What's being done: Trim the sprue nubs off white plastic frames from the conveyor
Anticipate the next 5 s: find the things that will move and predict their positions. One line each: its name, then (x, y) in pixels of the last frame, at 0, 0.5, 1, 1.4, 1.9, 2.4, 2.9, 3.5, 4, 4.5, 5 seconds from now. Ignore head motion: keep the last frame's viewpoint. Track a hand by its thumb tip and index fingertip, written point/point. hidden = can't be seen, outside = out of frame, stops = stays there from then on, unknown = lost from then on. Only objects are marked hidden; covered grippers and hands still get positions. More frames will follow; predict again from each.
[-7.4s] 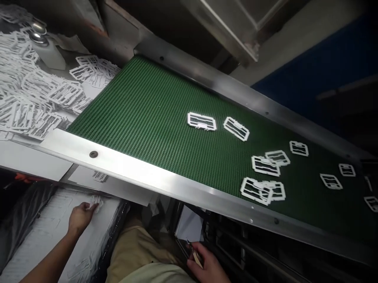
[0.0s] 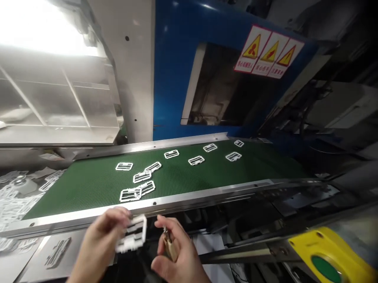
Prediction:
small nippers with tan handles: (169, 244) (167, 256) (182, 264) (185, 263) (188, 263) (189, 259) (183, 252) (173, 249) (166, 246) (180, 241) (166, 251)
white plastic frame: (132, 233) (157, 253) (159, 251) (162, 254) (163, 256) (164, 251) (159, 248) (156, 243) (151, 242) (147, 246) (149, 253)
left hand: (125, 213)/(120, 218) (154, 243)/(161, 224) (156, 261)/(168, 218) (162, 271)/(171, 224) (166, 272)/(169, 222) (166, 263)/(169, 219) (161, 256)/(167, 220) (158, 249)/(162, 217) (152, 248)/(157, 218) (145, 246)/(159, 238) (152, 253)/(158, 260)
right hand: (152, 267)/(154, 228) (147, 276)/(158, 228) (169, 260)/(168, 251) (169, 259)/(169, 251) (175, 258)/(173, 251) (172, 256)/(173, 252) (173, 269)/(175, 244) (166, 258)/(169, 236) (158, 254)/(165, 236) (173, 251)/(174, 232) (160, 259)/(167, 242)

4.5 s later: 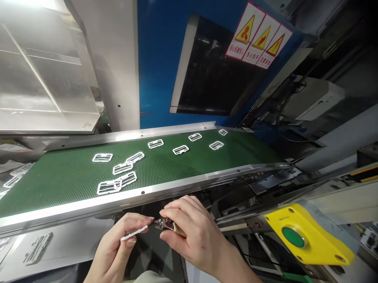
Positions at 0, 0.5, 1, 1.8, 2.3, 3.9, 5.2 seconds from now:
small nippers with tan handles: (168, 226) (153, 237) (151, 236) (161, 236) (169, 210) (108, 237) (125, 233)
white plastic frame: (134, 233) (137, 240) (136, 239) (133, 242) (142, 229) (4, 257) (40, 244)
left hand: (132, 234)/(147, 225) (139, 241)/(146, 245) (139, 237)/(143, 244) (129, 241)/(145, 244) (125, 238)/(127, 227) (12, 262)/(9, 269) (21, 256)/(18, 260)
right hand: (161, 236)/(162, 219) (147, 246)/(155, 228) (148, 239)/(157, 231) (146, 242)/(148, 241) (158, 213)/(163, 222) (99, 241)/(101, 246) (113, 242)/(117, 242)

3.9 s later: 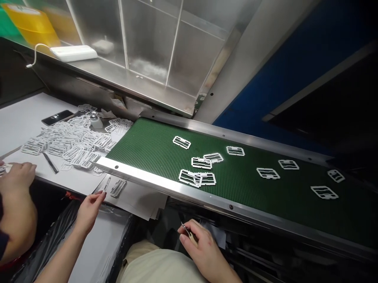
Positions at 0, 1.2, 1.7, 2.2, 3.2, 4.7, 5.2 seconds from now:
small nippers with tan handles: (189, 233) (204, 240) (232, 249) (270, 262) (276, 252) outside outside
white plastic frame: (103, 187) (119, 190) stops
white plastic frame: (182, 142) (182, 142) (179, 143) (205, 188) (252, 260) (238, 255) (235, 257)
left hand: (104, 192)/(102, 196) (112, 193)/(108, 193) (184, 150)/(181, 140) (216, 189)/(214, 191) outside/(270, 252) (262, 277)/(262, 241) (256, 279)/(266, 242)
right hand: (182, 233)/(181, 237) (195, 243)/(192, 241) unknown

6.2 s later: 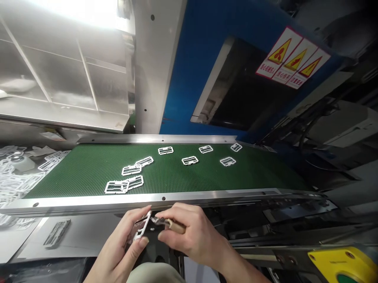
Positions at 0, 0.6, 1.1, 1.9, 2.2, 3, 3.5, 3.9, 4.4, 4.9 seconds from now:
small nippers with tan handles: (168, 224) (160, 230) (155, 234) (153, 239) (139, 278) (142, 246) (104, 261) (76, 257) (103, 239) (98, 231)
white plastic frame: (142, 226) (137, 233) (136, 237) (129, 243) (121, 243) (122, 237) (72, 265) (62, 262) (62, 260) (66, 258)
left hand: (141, 233)/(148, 208) (138, 230)/(149, 230) (139, 234)/(147, 241) (129, 238)/(139, 249) (127, 237)/(139, 247) (129, 234)/(140, 241) outside/(94, 247) outside/(74, 233) (46, 282)/(72, 231) (60, 274)/(71, 232)
right hand: (156, 237)/(156, 219) (152, 240)/(158, 222) (152, 239)/(162, 229) (136, 251)/(137, 239) (131, 259)/(125, 265) (135, 237)/(129, 237) (90, 254)/(79, 264) (58, 281)/(67, 242) (66, 269)/(87, 253) (61, 255)/(83, 244)

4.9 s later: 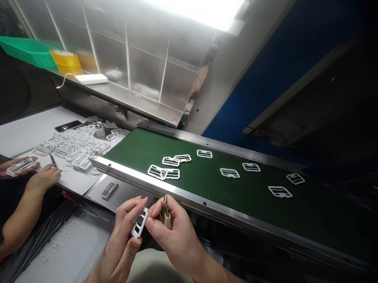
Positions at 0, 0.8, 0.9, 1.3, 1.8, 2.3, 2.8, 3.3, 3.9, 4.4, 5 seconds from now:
small nippers with tan handles: (166, 214) (157, 230) (157, 230) (158, 231) (158, 227) (166, 220) (156, 234) (157, 233) (155, 227) (174, 220) (181, 256)
white plastic frame: (140, 222) (139, 223) (140, 223) (140, 224) (140, 222) (138, 220) (137, 228) (137, 226) (135, 224) (133, 224) (134, 240)
left hand: (136, 233)/(143, 203) (136, 234)/(141, 204) (137, 234)/(142, 204) (138, 235)/(142, 205) (139, 230)/(142, 202) (136, 229)/(140, 201) (136, 236)/(141, 206) (139, 235)/(140, 204) (137, 231)/(139, 203) (116, 232)/(143, 212) (122, 228)/(140, 237)
right hand: (143, 221)/(153, 218) (151, 238)/(155, 213) (151, 236)/(155, 213) (153, 237)/(156, 212) (156, 229)/(157, 208) (160, 223)/(160, 203) (150, 242)/(155, 212) (153, 235)/(156, 209) (151, 228)/(154, 204) (168, 228)/(154, 225) outside/(164, 234)

